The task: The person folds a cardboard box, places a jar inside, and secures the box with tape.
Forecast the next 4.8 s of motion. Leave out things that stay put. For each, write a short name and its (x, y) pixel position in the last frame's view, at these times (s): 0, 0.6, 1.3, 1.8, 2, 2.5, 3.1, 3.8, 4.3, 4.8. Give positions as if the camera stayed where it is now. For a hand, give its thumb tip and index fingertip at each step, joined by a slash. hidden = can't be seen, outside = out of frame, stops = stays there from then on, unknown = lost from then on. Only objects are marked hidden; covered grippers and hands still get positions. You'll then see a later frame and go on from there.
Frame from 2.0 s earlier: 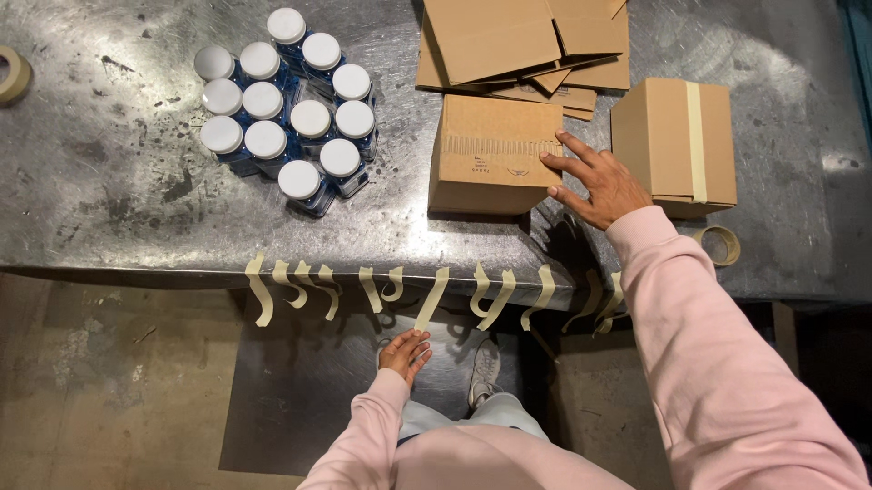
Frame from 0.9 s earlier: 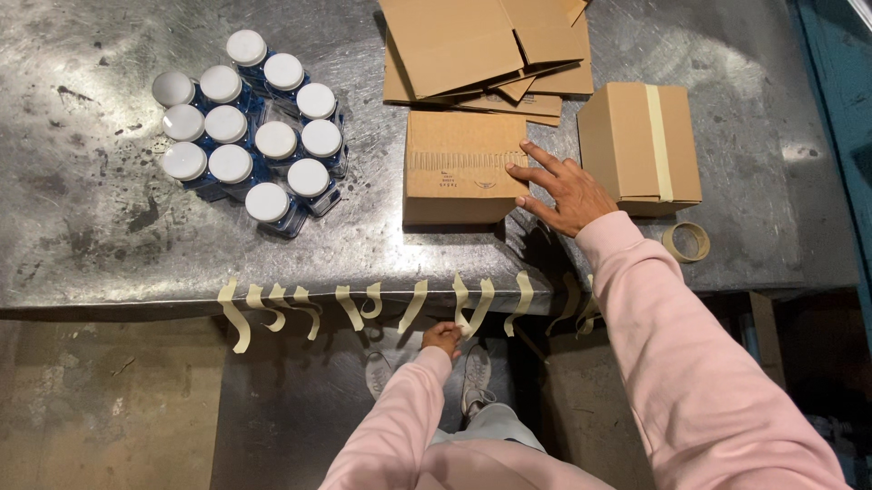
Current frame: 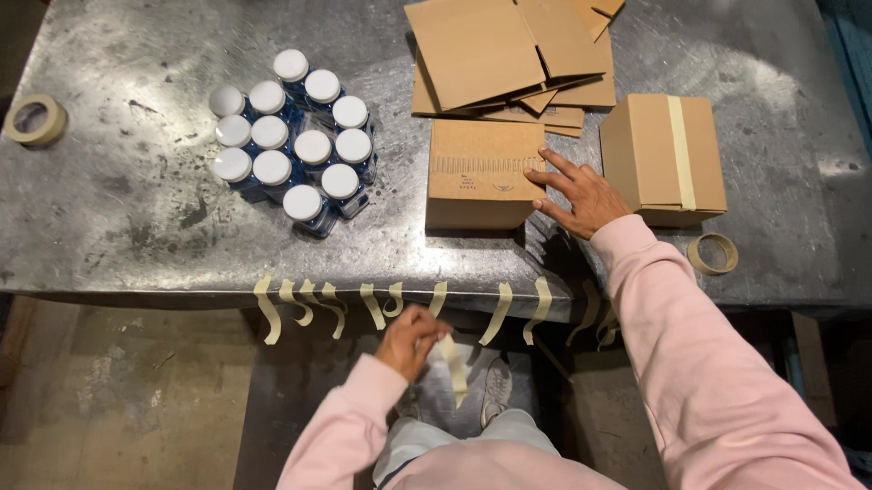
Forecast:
strip of masking tape: (454, 367) (472, 216) (453, 181) (451, 183) (462, 184) (460, 182) (459, 178) (461, 180) (464, 175) (502, 157)
left hand: (441, 335)/(450, 332) (442, 169)/(441, 161) (432, 161)/(421, 149) (442, 161)/(416, 160) (452, 163)/(424, 158) stops
right hand: (535, 203)/(526, 175) (536, 203)/(527, 176) (537, 203)/(527, 175) (535, 200)/(527, 177) (515, 191)/(523, 176) (517, 195)/(485, 189) (505, 194)/(471, 174) (506, 196)/(476, 181) (468, 199)/(468, 161) (558, 156)/(556, 143)

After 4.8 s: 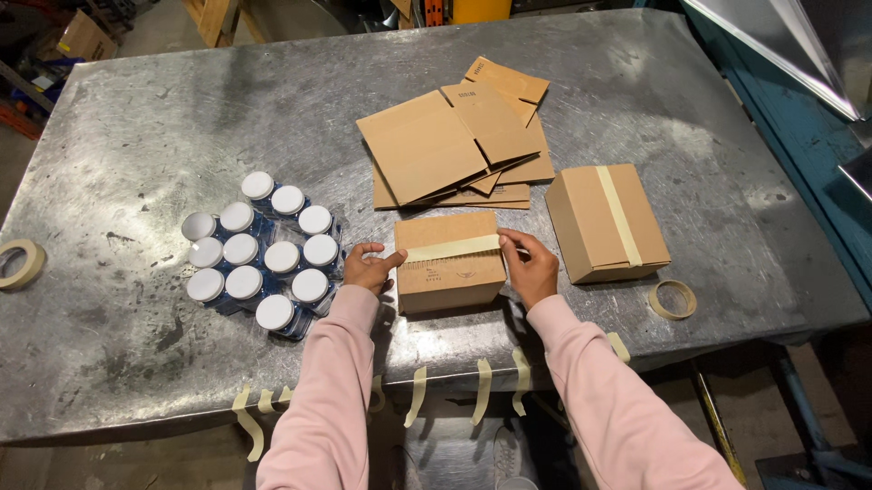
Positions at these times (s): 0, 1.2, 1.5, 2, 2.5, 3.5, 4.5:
small cardboard box: (448, 260) (448, 260) (447, 259) (444, 260) (447, 262) (457, 280) (457, 291)
left hand: (407, 253)/(383, 251) (405, 253)/(384, 252) (405, 254)/(393, 252) (403, 256)/(396, 252) (391, 264)/(391, 261) (397, 281)/(385, 276) (430, 330)/(403, 299)
right hand: (502, 240)/(499, 230) (504, 254)/(494, 245) (431, 284)/(432, 256) (466, 273)/(481, 247) (505, 248)/(502, 242) (522, 274)/(522, 258) (496, 277)/(487, 242)

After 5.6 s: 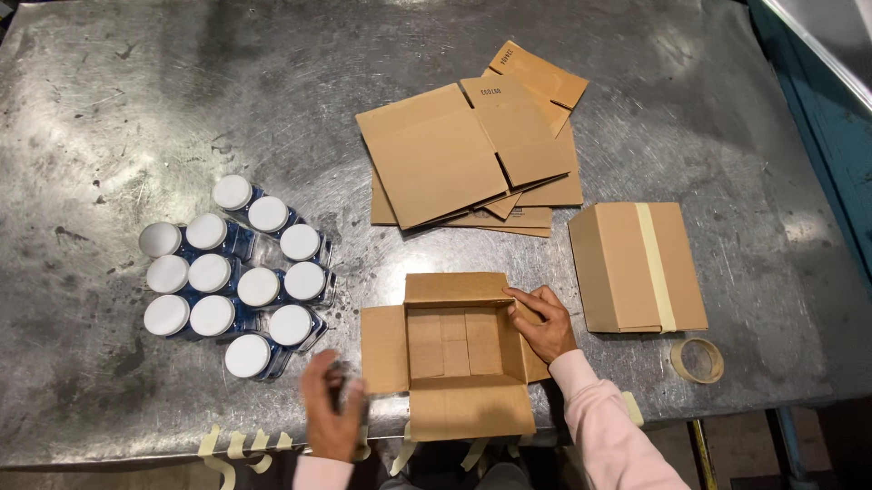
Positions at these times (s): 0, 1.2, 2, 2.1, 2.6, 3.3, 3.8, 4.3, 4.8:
blue jar with white lid: (255, 358) (466, 346) (464, 349) (464, 349) (464, 349) hidden hidden hidden hidden
left hand: (367, 381)/(335, 350) (466, 373)/(461, 327) (342, 347)/(349, 328) (362, 360)/(364, 334) (426, 344)/(409, 290) (415, 339)/(418, 321) (427, 358)/(422, 321) (429, 364)/(421, 328) (386, 457)/(404, 475)
right hand: (511, 310)/(509, 289) (514, 306)/(509, 286) (547, 296)/(546, 269) (566, 305)/(557, 283) (533, 396)/(514, 342) (512, 353)/(518, 343) (518, 346)/(512, 318) (517, 351)/(513, 321) (507, 350)/(505, 320)

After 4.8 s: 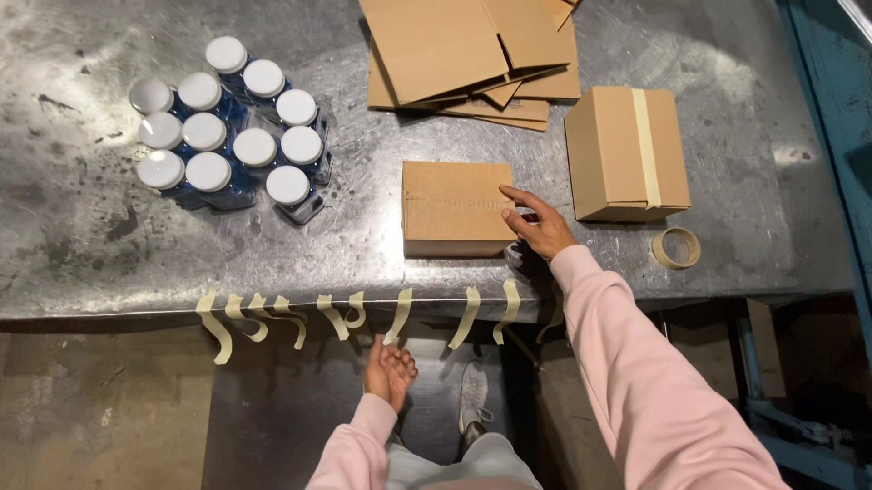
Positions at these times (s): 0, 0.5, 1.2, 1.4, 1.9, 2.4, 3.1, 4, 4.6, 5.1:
strip of masking tape: (467, 317) (466, 315) (471, 357) (466, 250) (443, 222) (447, 221) (446, 216) (469, 200) (462, 199) (470, 198)
left hand: (379, 333)/(396, 350) (455, 338)/(451, 338) (453, 325)/(453, 326) (443, 238)/(442, 234) (410, 195)/(411, 195) (414, 201)/(392, 176) (409, 199)/(393, 188) (411, 198)/(396, 193) (403, 192)/(394, 196) (420, 201)/(422, 192)
right hand: (502, 211)/(501, 187) (502, 212)/(498, 187) (507, 214)/(503, 189) (508, 212)/(505, 186) (510, 210)/(506, 185) (509, 212)/(505, 185) (448, 234)/(433, 227) (519, 200)/(519, 206) stops

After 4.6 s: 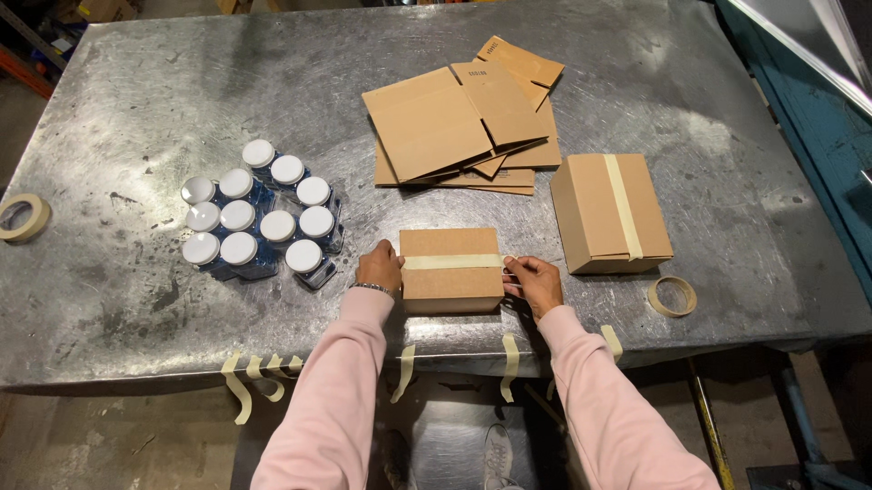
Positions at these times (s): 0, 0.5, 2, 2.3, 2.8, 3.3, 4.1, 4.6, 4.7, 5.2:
left hand: (403, 258)/(395, 262) (415, 266)/(418, 257) (418, 259)/(415, 253) (420, 264)/(415, 262) (406, 260)/(400, 253) (405, 262)/(395, 255) (406, 262)/(395, 259) (408, 263)/(402, 263) (412, 263)/(401, 262) (413, 258)/(401, 266)
right hand: (506, 258)/(508, 264) (504, 256)/(508, 261) (504, 262)/(507, 263) (498, 262)/(499, 265) (501, 263)/(505, 266) (503, 261)/(504, 263) (502, 261)/(504, 261) (502, 267)/(509, 255) (495, 272)/(487, 263) (422, 297)/(412, 272)

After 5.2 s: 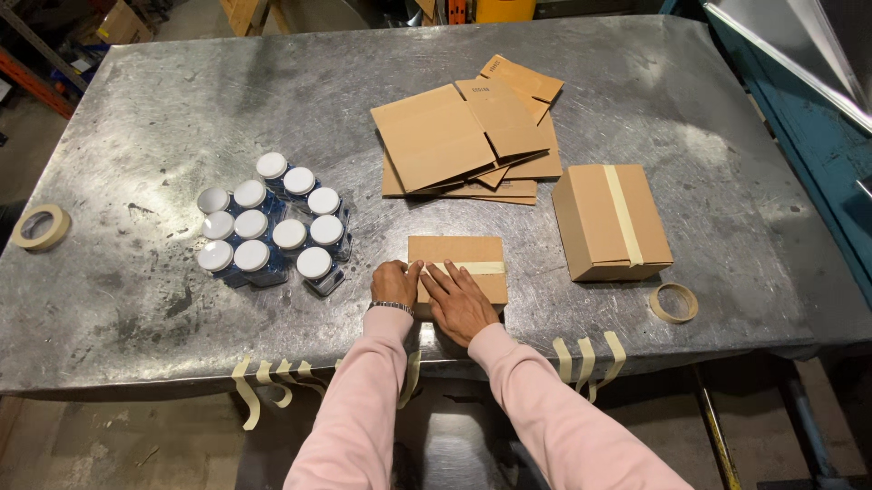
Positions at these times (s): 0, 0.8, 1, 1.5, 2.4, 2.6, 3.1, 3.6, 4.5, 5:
small cardboard box: (456, 276) (456, 277) (457, 277) (456, 276) (456, 277) (457, 278) (458, 274) (490, 265) stops
strip of masking tape: (459, 268) (457, 269) (459, 269) (457, 270) (456, 269) (457, 270) (461, 265) (494, 260) (490, 258) (488, 254)
left hand: (421, 263)/(409, 272) (410, 262)/(408, 275) (407, 262)/(406, 275) (407, 261)/(404, 280) (404, 264)/(407, 287) (399, 266)/(404, 287) (425, 249)/(413, 225) (466, 263)/(453, 263) stops
right hand: (430, 300)/(420, 276) (473, 286)/(504, 262) (474, 284)/(499, 262) (471, 283)/(499, 255) (476, 307)/(500, 273) (479, 307)/(507, 272) (491, 295)/(519, 289) (512, 274)/(523, 274) (534, 276)/(521, 280) (530, 277)/(512, 284)

